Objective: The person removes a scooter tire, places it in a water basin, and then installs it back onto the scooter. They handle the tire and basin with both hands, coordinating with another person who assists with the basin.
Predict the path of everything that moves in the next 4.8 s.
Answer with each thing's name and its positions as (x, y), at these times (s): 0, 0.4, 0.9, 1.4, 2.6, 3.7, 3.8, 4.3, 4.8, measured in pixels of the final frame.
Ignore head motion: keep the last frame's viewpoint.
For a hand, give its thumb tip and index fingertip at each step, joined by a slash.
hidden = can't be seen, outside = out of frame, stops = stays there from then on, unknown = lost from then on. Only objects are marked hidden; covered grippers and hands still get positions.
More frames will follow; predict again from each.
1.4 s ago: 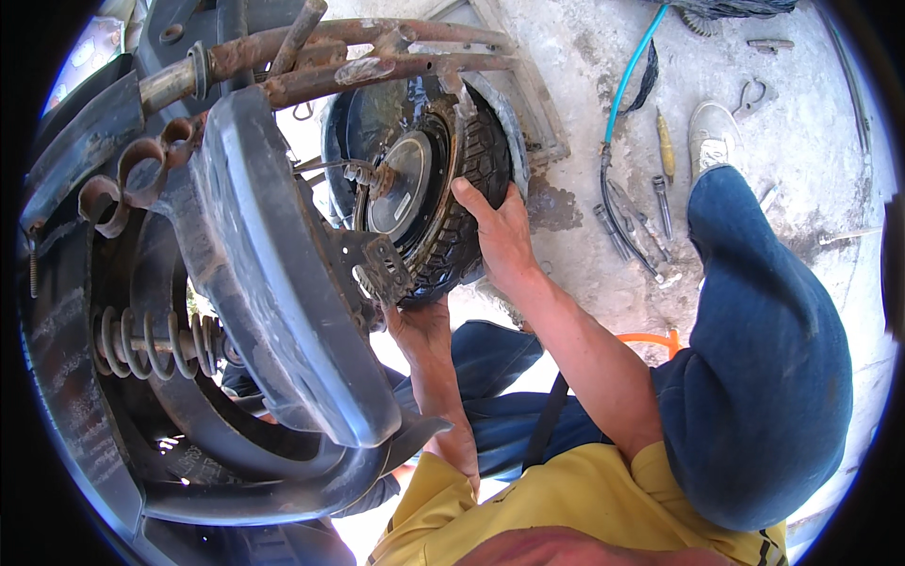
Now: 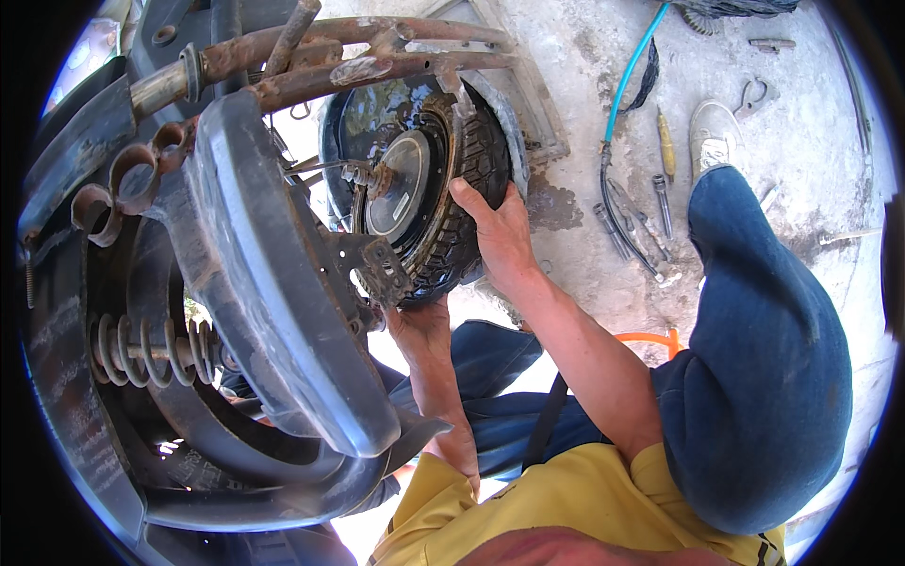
right hand: (459, 184)/(474, 175) (459, 185)/(472, 174) (447, 208)/(482, 192) (443, 216)/(462, 203) (439, 217)/(476, 199) (429, 236)/(481, 191) (425, 240)/(479, 190) (421, 239)/(478, 192) (416, 198)/(503, 157)

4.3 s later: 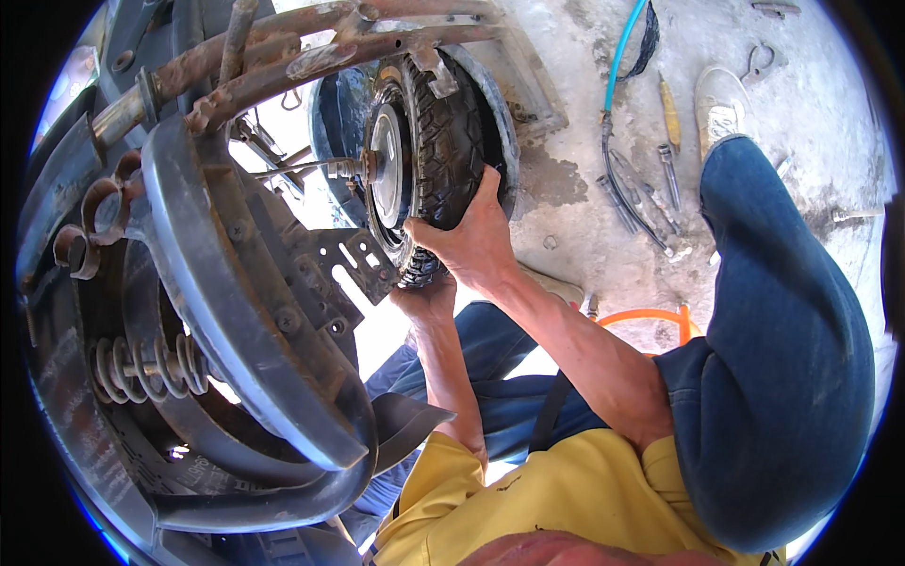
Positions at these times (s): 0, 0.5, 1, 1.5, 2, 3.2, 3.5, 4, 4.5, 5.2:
black scooter wheel with tire: (424, 168) (427, 165) (429, 164) (437, 212) (433, 239) (470, 229) (481, 217) (496, 221) (500, 216) (478, 214)
left hand: (383, 261)/(401, 233) (378, 261)/(391, 236) (373, 269)/(381, 247) (381, 303)/(386, 274) (400, 310)/(398, 283) (436, 302)/(445, 258) (453, 274)/(457, 238) (462, 275)/(468, 243) (458, 272)/(462, 243) (452, 276)/(458, 241)
right hand: (415, 222)/(472, 169) (406, 180)/(497, 132) (419, 177)/(466, 142) (445, 220)/(462, 187) (456, 290)/(462, 245) (534, 295)/(553, 211) (561, 271)/(558, 186) (611, 218)/(578, 152) (616, 207)/(584, 147) (597, 218)/(568, 153)

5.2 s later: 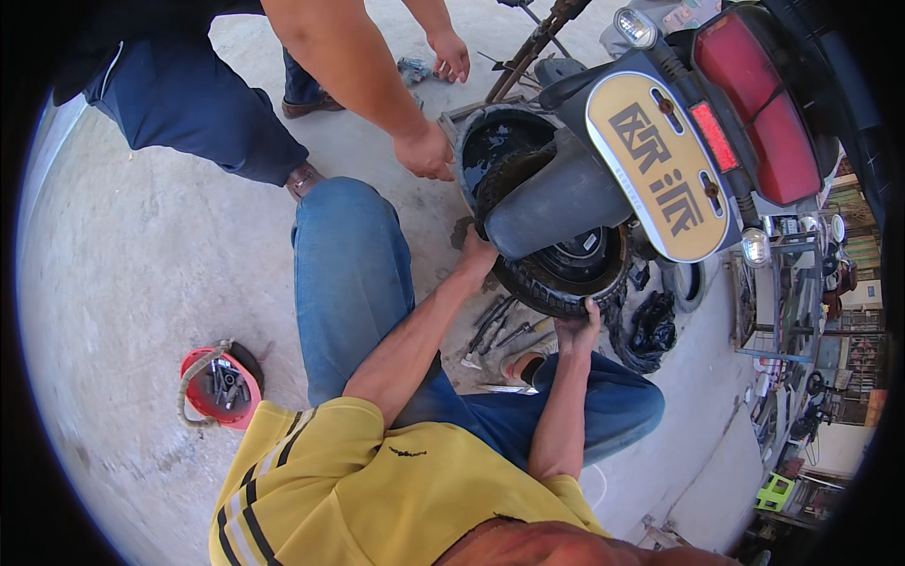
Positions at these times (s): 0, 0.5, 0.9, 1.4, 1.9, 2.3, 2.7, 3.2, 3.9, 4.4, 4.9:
black scooter wheel with tire: (560, 248) (566, 249) (566, 247) (563, 245) (564, 247) (565, 248) (566, 249) (563, 249) (542, 232) (545, 231) (555, 241)
left hand: (512, 228)/(489, 218) (514, 231)/(488, 216) (508, 226)/(493, 212) (508, 224)/(485, 211) (506, 225)/(488, 213) (512, 230)/(495, 220) (508, 226)/(488, 216) (502, 232)/(482, 225) (477, 215)/(473, 203) (472, 211)/(465, 201) (490, 216)/(479, 205)
right hand: (587, 300)/(580, 282) (587, 299)/(579, 281) (586, 298)/(578, 281) (586, 297)/(579, 279) (586, 298)/(578, 281) (586, 298)/(579, 281) (586, 298)/(579, 281) (584, 299)/(576, 284) (564, 285)/(564, 274) (585, 281)/(583, 271) (585, 289)/(576, 275)

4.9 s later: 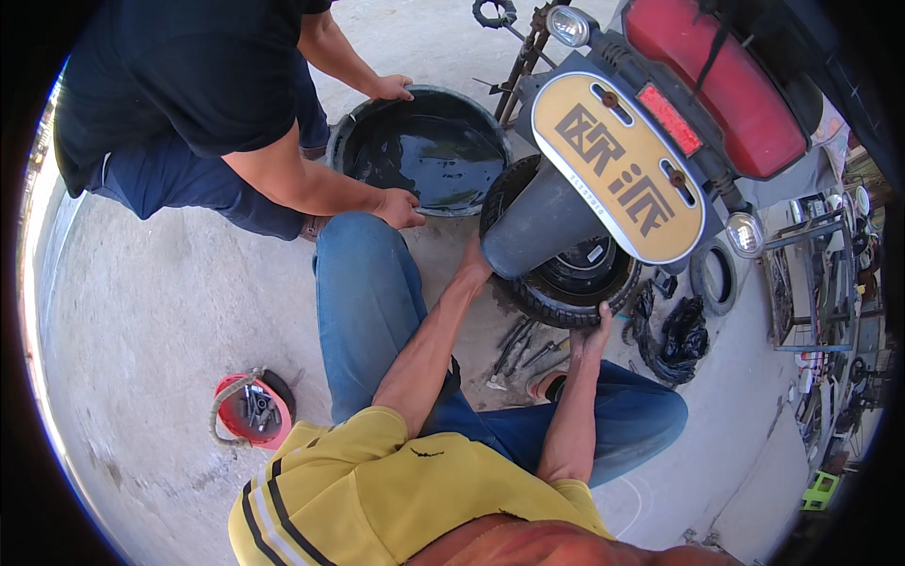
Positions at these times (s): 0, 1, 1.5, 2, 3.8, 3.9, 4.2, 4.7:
black scooter wheel with tire: (568, 258) (548, 244) (554, 255) (541, 259) (554, 272) stops
left hand: (500, 239)/(492, 229) (478, 227)/(482, 219) (485, 234)/(484, 225) (460, 212)/(471, 214) (473, 211)/(493, 220) (474, 211)/(494, 221) (474, 208)/(495, 220) (480, 205)/(499, 217)
right hand: (602, 303)/(594, 289) (606, 278)/(601, 275) (605, 286)/(600, 279) (585, 287)/(578, 282) (581, 302)/(581, 313) (579, 301)/(582, 315) (577, 299)/(578, 315) (577, 299)/(572, 311)

